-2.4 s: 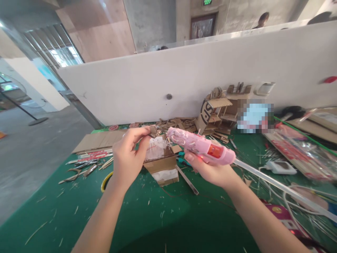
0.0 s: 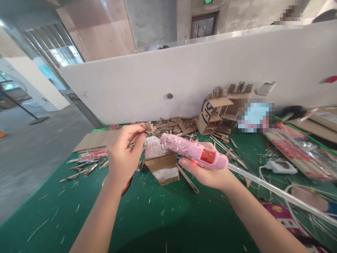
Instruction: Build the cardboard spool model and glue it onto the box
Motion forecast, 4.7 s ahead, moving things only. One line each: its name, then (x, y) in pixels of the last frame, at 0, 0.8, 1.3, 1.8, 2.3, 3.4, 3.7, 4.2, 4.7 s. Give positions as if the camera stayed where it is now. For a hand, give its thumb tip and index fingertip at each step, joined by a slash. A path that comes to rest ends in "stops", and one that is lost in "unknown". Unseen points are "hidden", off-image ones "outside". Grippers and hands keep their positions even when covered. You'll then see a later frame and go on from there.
pink hot glue gun: hidden hidden (196, 131) (185, 136) stops
small cardboard support piece: (148, 127) (149, 128) (156, 132) (158, 139) (164, 143) stops
left hand: (143, 135)/(144, 130) (142, 134)/(144, 129) (145, 136)/(152, 135) (148, 143)/(160, 145) (153, 147)/(166, 149) stops
right hand: (176, 161)/(185, 169) (183, 156)/(194, 163) (197, 135)/(200, 139) (189, 139)/(188, 139) (190, 139)/(191, 139) unknown

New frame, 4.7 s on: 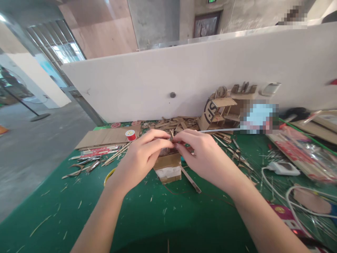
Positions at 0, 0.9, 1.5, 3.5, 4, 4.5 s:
cardboard spool on wooden axle: hidden hidden hidden (144, 164) (145, 162) (148, 158)
left hand: (160, 145)/(174, 148) (165, 147)/(178, 145) (162, 144)/(175, 130) (143, 145)/(143, 143) (146, 168)/(148, 163) unknown
right hand: (180, 142)/(172, 147) (183, 144)/(174, 148) (174, 151)/(171, 143) (176, 144)/(177, 145) (176, 147)/(176, 142) (184, 148)/(180, 135)

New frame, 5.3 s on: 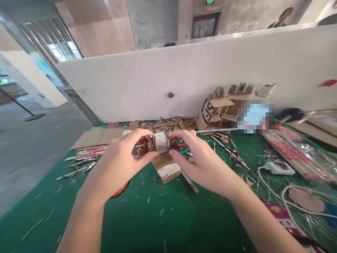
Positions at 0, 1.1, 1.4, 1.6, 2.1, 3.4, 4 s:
cardboard spool on wooden axle: (151, 143) (157, 143) (162, 141) (162, 141) (163, 139) stops
small cardboard support piece: (142, 146) (147, 147) (152, 145) (150, 145) (154, 147) (157, 145) (157, 146)
left hand: (159, 153)/(155, 139) (162, 152)/(160, 136) (163, 154)/(160, 131) (157, 153)/(156, 126) (152, 154)/(156, 137) (154, 151)/(158, 138) (151, 154)/(158, 139)
right hand: (174, 151)/(167, 140) (175, 149)/(167, 139) (176, 149)/(168, 138) (177, 149)/(168, 139) (179, 141)/(173, 136) (165, 159)/(162, 128) (164, 161)/(160, 132)

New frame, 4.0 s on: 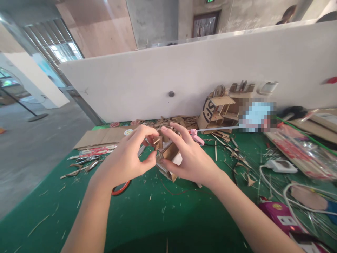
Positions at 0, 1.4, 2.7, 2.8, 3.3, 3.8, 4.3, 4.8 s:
cardboard spool on wooden axle: (165, 135) (168, 137) (164, 137) (164, 137) (165, 139) (162, 140) (164, 142) (168, 143)
small cardboard support piece: (158, 143) (157, 153) (143, 132) (145, 131) (145, 130) (140, 132) (144, 133) (149, 134)
left hand: (152, 151)/(159, 137) (151, 161)/(161, 146) (145, 139)/(149, 125) (146, 139)/(150, 124) (149, 140)/(150, 120) (146, 139)/(154, 128) (166, 151)/(169, 133) (164, 153)/(172, 135)
right hand: (166, 159)/(161, 130) (167, 161)/(168, 126) (170, 154)/(167, 133) (174, 152)/(168, 134) (176, 150)/(168, 136) (171, 153)/(165, 137) (179, 152)/(172, 133) (195, 158)/(200, 159)

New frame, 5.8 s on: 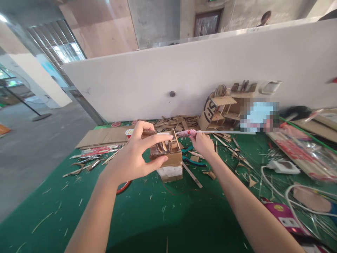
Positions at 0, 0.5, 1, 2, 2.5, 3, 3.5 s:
pink hot glue gun: (190, 134) (217, 110) (223, 133) (215, 138) (234, 132) (223, 133) (212, 135)
cardboard spool on wooden axle: (164, 146) (164, 145) (164, 144) (165, 144) (165, 147) (166, 153) (166, 157)
small cardboard support piece: (148, 134) (148, 133) (148, 133) (150, 133) (151, 134) (154, 137) (154, 139)
left hand: (162, 154)/(171, 140) (162, 152)/(171, 140) (163, 151)/(171, 140) (164, 150)/(172, 139) (164, 152)/(173, 141) (164, 155)/(174, 148) (162, 159)/(174, 153)
right hand: (193, 136)/(196, 136) (211, 118)/(211, 116) (223, 147)/(249, 158) (210, 154)/(238, 165) (229, 146)/(267, 159) (213, 145)/(240, 156) (210, 147)/(238, 152)

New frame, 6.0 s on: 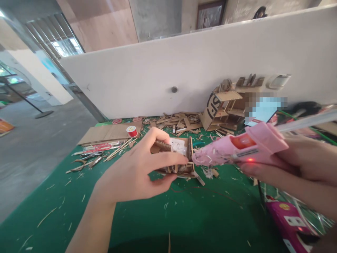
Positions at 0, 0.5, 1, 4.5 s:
pink hot glue gun: hidden (216, 130) hidden (238, 139)
small cardboard box with white label: (178, 157) (176, 159) (169, 159) (173, 153)
cardboard spool on wooden axle: (173, 168) (170, 169) (168, 144) (181, 140)
small cardboard support piece: (162, 146) (160, 147) (150, 134) hidden
left hand: (170, 169)/(185, 163) (168, 170)/(184, 163) (166, 154)/(173, 139) (179, 161)/(162, 140)

